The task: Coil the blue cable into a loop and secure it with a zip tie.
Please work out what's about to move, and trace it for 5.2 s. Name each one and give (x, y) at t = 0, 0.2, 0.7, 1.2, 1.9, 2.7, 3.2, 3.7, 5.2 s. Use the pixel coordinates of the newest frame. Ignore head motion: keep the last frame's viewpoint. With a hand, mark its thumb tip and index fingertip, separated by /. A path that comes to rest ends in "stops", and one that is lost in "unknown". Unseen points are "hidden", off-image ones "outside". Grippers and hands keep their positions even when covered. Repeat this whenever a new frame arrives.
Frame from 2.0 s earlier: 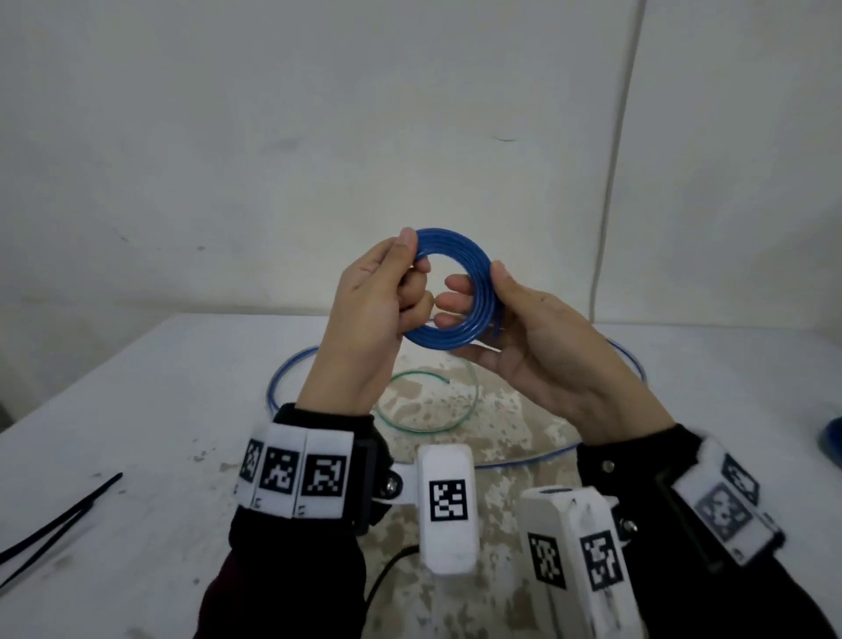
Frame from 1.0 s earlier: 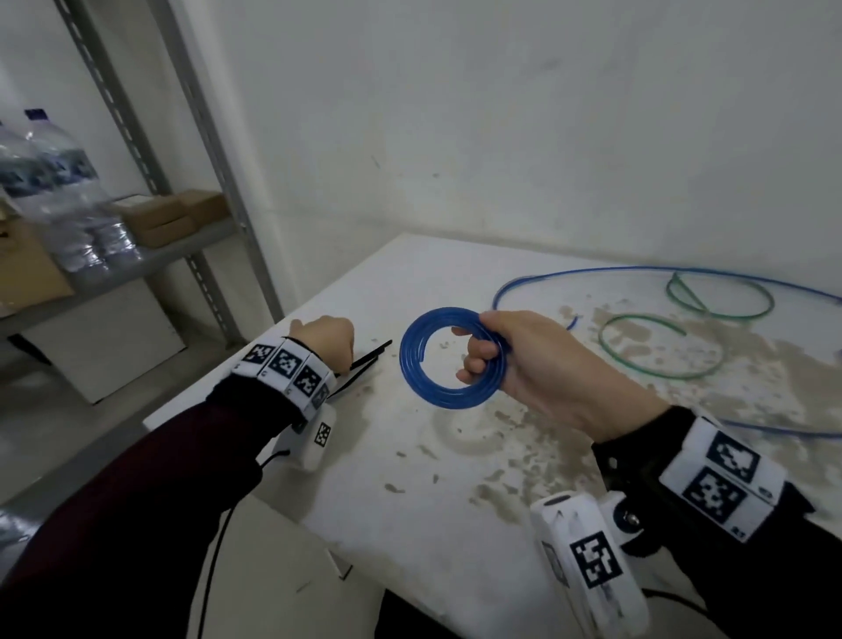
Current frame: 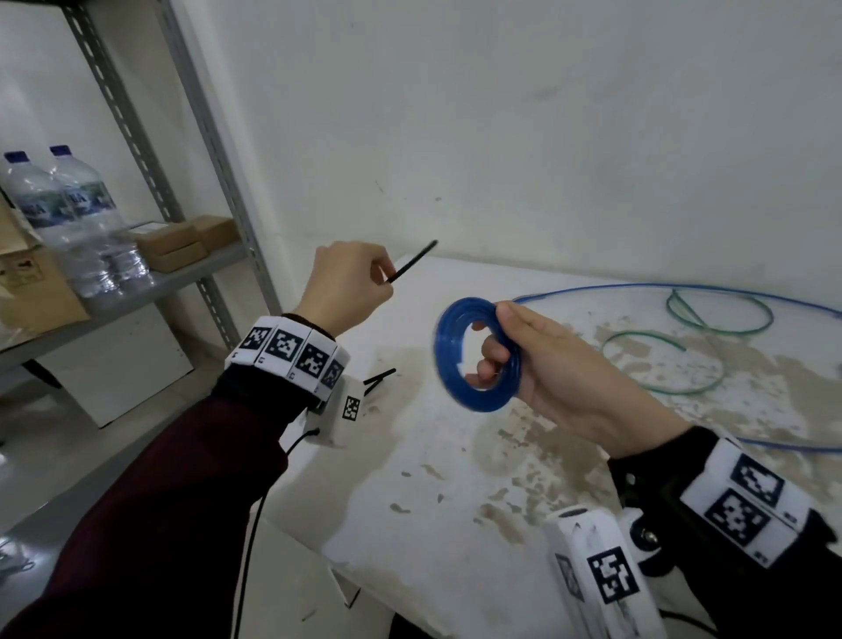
coiled blue cable: (476, 354) (592, 304) (809, 281) (782, 302) (762, 316) (759, 299) (761, 295) (768, 304) (756, 320)
black zip tie: (399, 273) (488, 235) (733, 200) (762, 267) (738, 295) (783, 242) (790, 243) (789, 247) (808, 262)
left hand: (387, 282)/(395, 279) (483, 235)/(488, 236) (749, 213)/(732, 191) (759, 210)/(759, 228) (783, 235)/(794, 258) (758, 220)/(778, 209) (763, 218)/(806, 197) (761, 224)/(801, 215) (795, 246)/outside
right hand: (497, 303)/(473, 329) (601, 244)/(610, 277) outside/(823, 244) (817, 234)/(800, 259) (796, 241)/(793, 261) (805, 222)/(791, 265) (809, 229)/(797, 270) (813, 238)/(798, 279) outside

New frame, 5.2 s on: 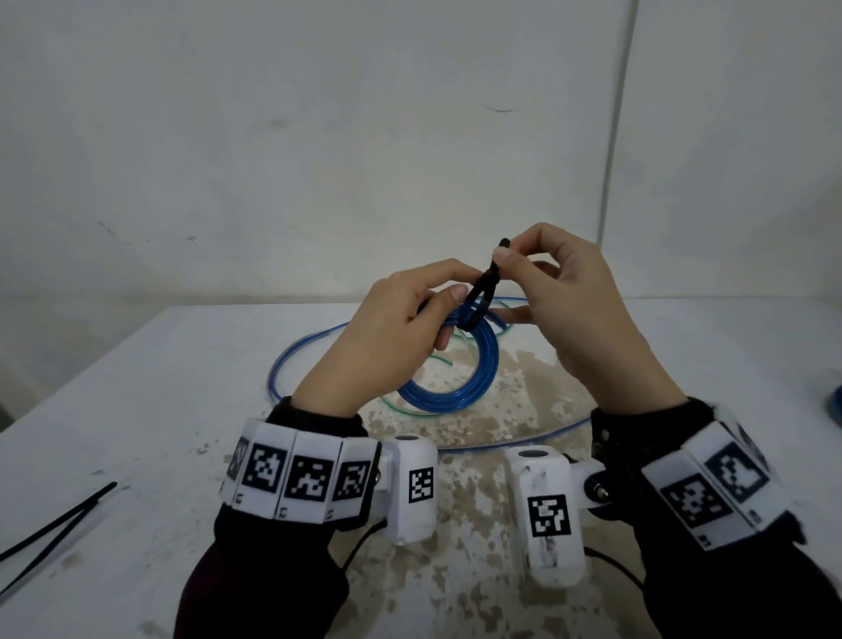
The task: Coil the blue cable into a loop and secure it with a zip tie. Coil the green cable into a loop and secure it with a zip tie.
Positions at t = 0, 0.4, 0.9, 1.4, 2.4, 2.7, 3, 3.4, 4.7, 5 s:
coiled blue cable: (447, 356) (479, 353) (493, 349) (485, 352) outside outside outside outside outside outside
black zip tie: (484, 289) (516, 269) (515, 246) (504, 238) (694, 272) outside outside outside hidden hidden
green cable: (428, 412) (428, 412) (428, 412) (428, 412) (428, 412) (428, 412) (428, 412) (428, 412) (463, 331) (492, 305)
left hand: (461, 280)/(497, 284) (482, 274)/(506, 306) (477, 277)/(506, 298) (504, 283)/(487, 315) (644, 306)/(672, 316) (637, 357)/(657, 367) (612, 362)/(633, 370) (601, 364)/(622, 372) (414, 314)/(408, 282) (402, 296)/(409, 307)
right hand: (497, 246)/(507, 267) (529, 218)/(522, 236) (498, 246)/(516, 268) (483, 253)/(504, 277) (721, 324)/(704, 317) outside outside outside (477, 317)/(458, 303) (558, 260)/(527, 245)

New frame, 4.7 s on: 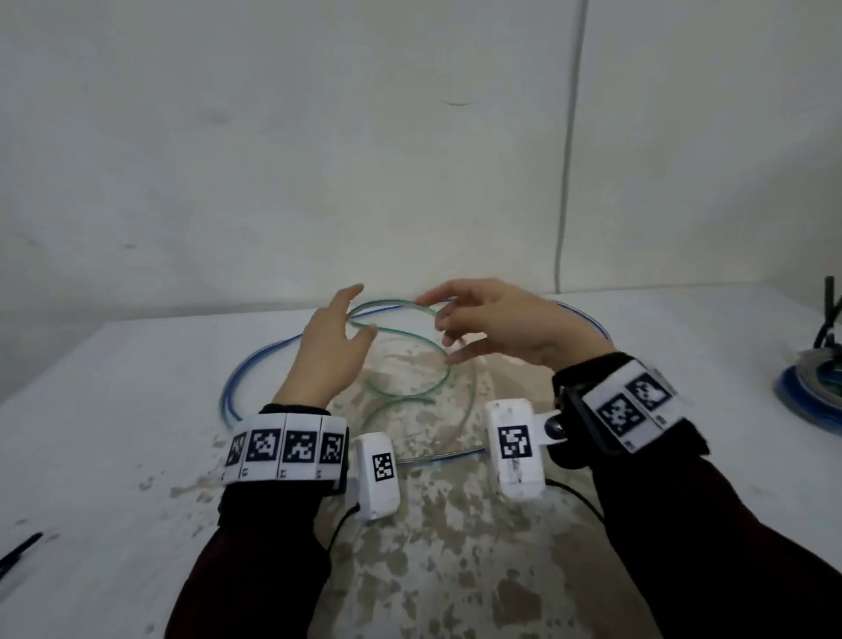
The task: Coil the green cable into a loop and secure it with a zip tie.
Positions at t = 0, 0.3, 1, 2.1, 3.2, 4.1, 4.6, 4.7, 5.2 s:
green cable: (414, 353) (439, 338) (456, 304) (469, 320) (446, 277) (446, 331) (435, 331) (432, 328) (438, 322)
left hand: (374, 322)/(366, 288) (359, 304)/(368, 316) (429, 295)/(420, 309) (405, 298)/(427, 287) (430, 262)/(438, 266) (427, 271)/(418, 312) (416, 269)/(434, 321) (408, 268)/(426, 317) (415, 259)/(410, 314)
right hand: (439, 323)/(418, 310) (518, 260)/(486, 247) (528, 240)/(521, 230) (534, 239)/(508, 244) (460, 228)/(440, 249) (457, 255)/(444, 281) (427, 276)/(434, 317) (424, 271)/(425, 316) (434, 261)/(446, 305)

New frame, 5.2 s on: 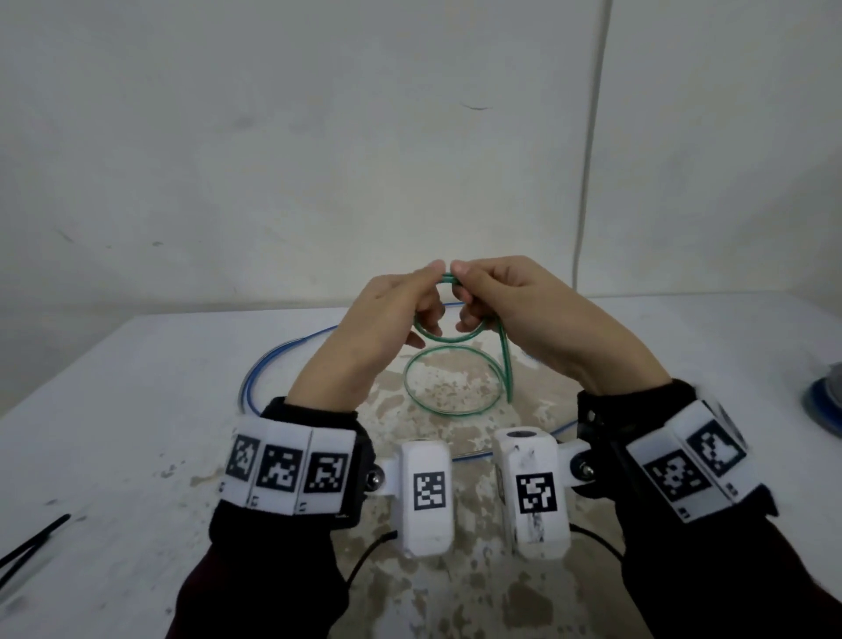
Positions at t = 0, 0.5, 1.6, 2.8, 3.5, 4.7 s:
green cable: (454, 323) (459, 324) (442, 298) (429, 277) (435, 315) (433, 290)
left hand: (433, 259)/(428, 313) (444, 252)/(436, 305) (415, 242)/(420, 283) (397, 222)/(416, 264) (420, 255)/(411, 307) (411, 228)/(396, 276)
right hand: (452, 261)/(463, 305) (454, 264)/(448, 311) (465, 251)/(444, 284) (458, 241)/(433, 283) (438, 272)/(433, 309) (464, 241)/(462, 283)

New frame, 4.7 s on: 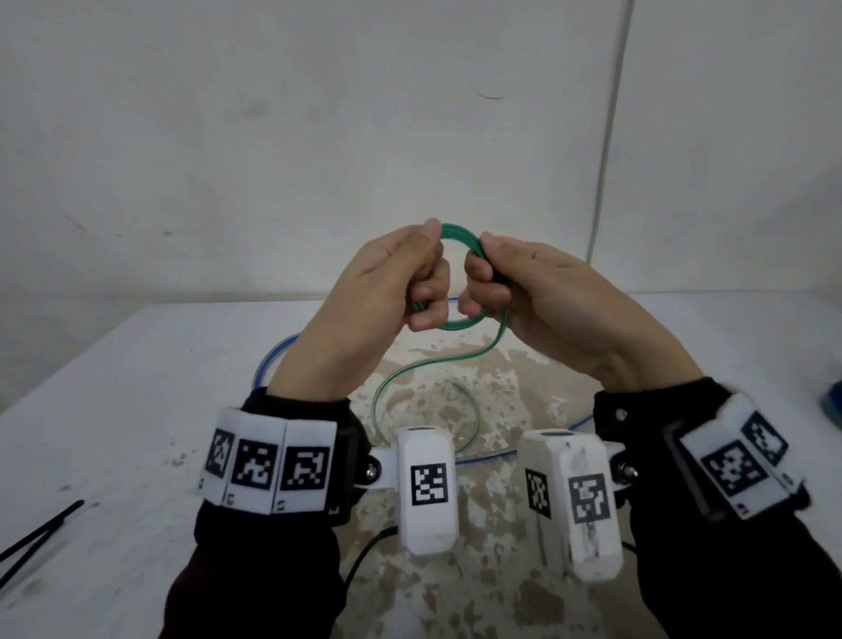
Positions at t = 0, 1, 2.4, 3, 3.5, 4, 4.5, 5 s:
green cable: (450, 283) (457, 318) (442, 256) (454, 267) (422, 242) (433, 231) (466, 293) (445, 285)
left hand: (428, 220)/(413, 269) (446, 254)/(427, 305) (415, 205)/(420, 255) (425, 209)/(427, 262) (369, 188)/(387, 238) (383, 189)/(405, 233) (446, 246)/(449, 290) (439, 234)/(439, 278)
right hand: (482, 234)/(480, 277) (457, 249)/(469, 301) (478, 220)/(459, 269) (484, 226)/(456, 274) (484, 226)/(437, 257) (483, 227)/(458, 253) (483, 234)/(481, 280) (493, 236)/(460, 280)

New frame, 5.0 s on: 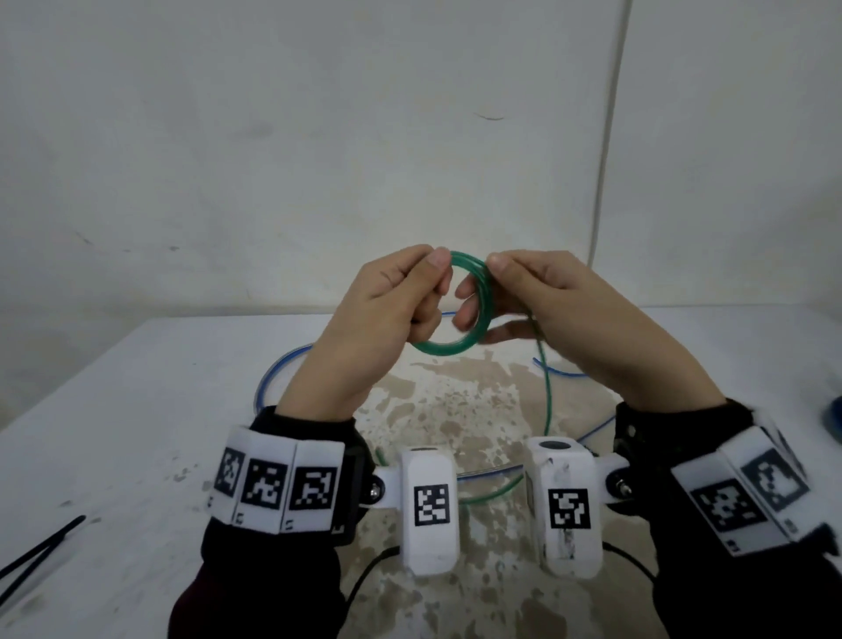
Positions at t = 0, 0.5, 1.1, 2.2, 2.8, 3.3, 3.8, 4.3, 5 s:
green cable: (446, 303) (468, 311) (458, 315) (451, 285) (464, 314) (465, 301) (467, 309) (463, 304) (443, 277)
left hand: (440, 254)/(440, 297) (451, 258)/(454, 305) (439, 257)/(445, 316) (428, 228)/(428, 283) (441, 265)/(450, 303) (442, 246)/(457, 287) (444, 250)/(440, 300) (442, 246)/(440, 296) (415, 222)/(426, 275)
right hand: (493, 256)/(461, 298) (476, 250)/(489, 301) (465, 258)/(467, 308) (485, 241)/(460, 285) (475, 251)/(461, 301) (481, 243)/(470, 289) (478, 248)/(461, 291) (484, 246)/(456, 277) (485, 240)/(451, 275)

